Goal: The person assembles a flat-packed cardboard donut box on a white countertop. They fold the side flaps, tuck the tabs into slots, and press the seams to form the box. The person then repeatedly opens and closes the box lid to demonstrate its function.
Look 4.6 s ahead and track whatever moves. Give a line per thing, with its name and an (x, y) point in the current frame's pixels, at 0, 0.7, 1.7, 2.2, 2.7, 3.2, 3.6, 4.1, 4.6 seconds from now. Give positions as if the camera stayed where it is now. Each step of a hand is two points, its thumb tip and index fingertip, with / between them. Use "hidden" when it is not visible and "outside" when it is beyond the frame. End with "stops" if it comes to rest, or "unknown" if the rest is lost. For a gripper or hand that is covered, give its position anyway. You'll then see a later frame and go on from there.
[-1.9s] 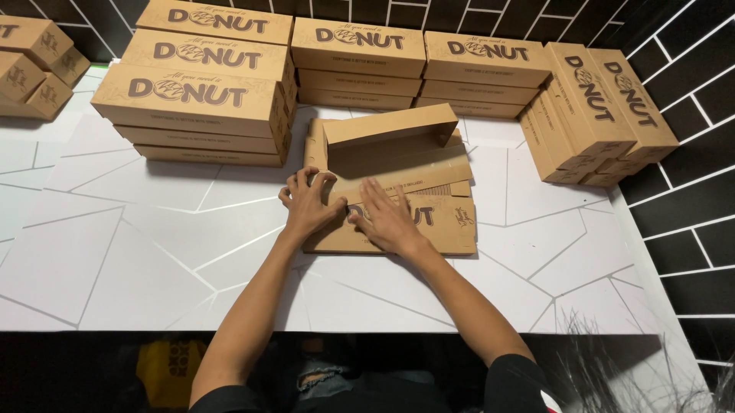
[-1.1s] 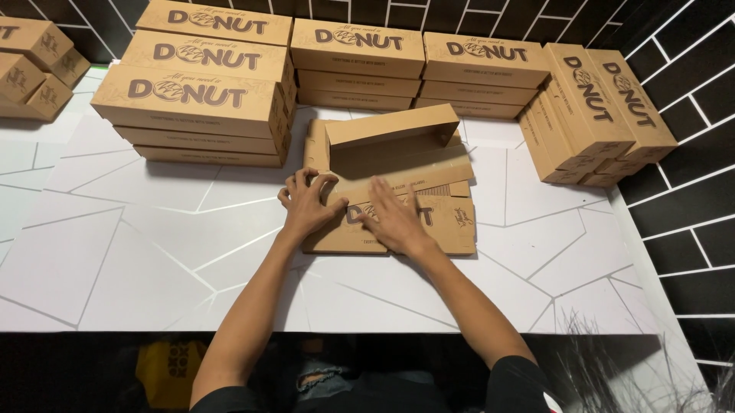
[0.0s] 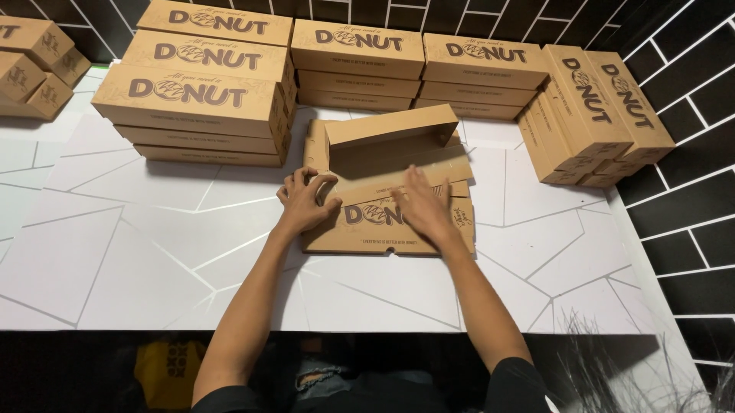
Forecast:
right hand: (390, 187)/(406, 173) (342, 219)/(354, 192) (395, 187)/(408, 173) (335, 230)/(344, 202) (436, 175)/(454, 167) (374, 201)/(383, 183) (390, 191)/(406, 175) (418, 176)/(430, 165) (338, 230)/(344, 203)

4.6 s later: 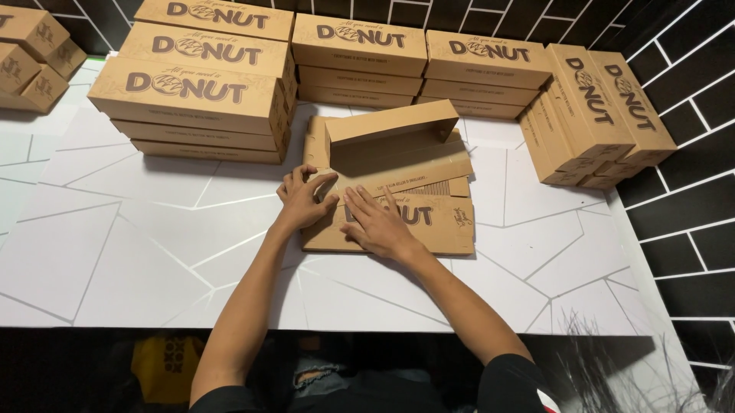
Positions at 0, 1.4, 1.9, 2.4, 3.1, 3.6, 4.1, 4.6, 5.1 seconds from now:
right hand: (337, 226)/(343, 198) (401, 181)/(418, 167) (409, 174)/(421, 163) (343, 218)/(351, 194) (376, 195)/(390, 178) (436, 169)/(449, 160) (344, 217)/(350, 193) (420, 172)/(436, 162) (384, 191)/(394, 174)

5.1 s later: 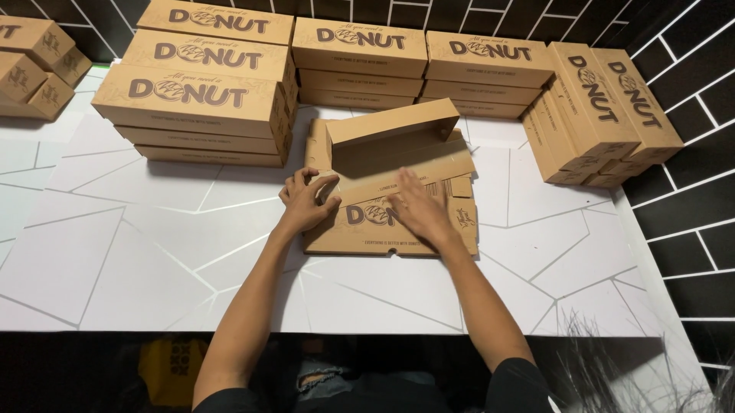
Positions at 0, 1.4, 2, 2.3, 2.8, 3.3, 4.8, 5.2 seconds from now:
right hand: (386, 193)/(396, 176) (344, 225)/(351, 197) (407, 182)/(423, 170) (351, 219)/(354, 196) (419, 177)/(436, 165) (391, 191)/(399, 174) (348, 216)/(355, 193) (435, 169)/(452, 161)

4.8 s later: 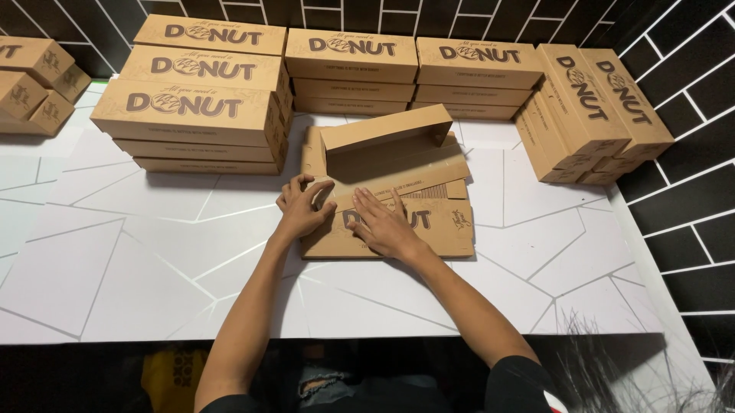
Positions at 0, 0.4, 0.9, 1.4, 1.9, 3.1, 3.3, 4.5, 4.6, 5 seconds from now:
right hand: (346, 221)/(352, 198) (431, 172)/(448, 163) (342, 221)/(347, 198) (406, 181)/(422, 167) (391, 186)/(402, 172) (385, 193)/(399, 180) (344, 223)/(353, 199) (410, 187)/(419, 173) (436, 176)/(448, 167) (351, 226)/(358, 200)

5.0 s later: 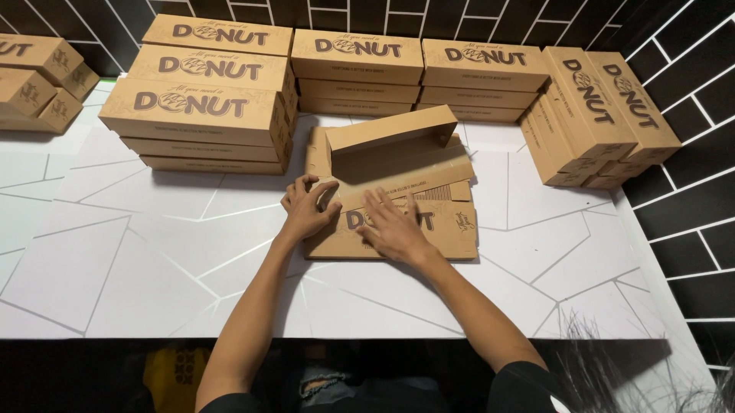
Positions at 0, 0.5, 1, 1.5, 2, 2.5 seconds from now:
right hand: (354, 226)/(361, 200) (439, 178)/(452, 168) (377, 203)/(385, 188) (395, 193)/(408, 178) (419, 184)/(422, 178) (354, 219)/(363, 197)

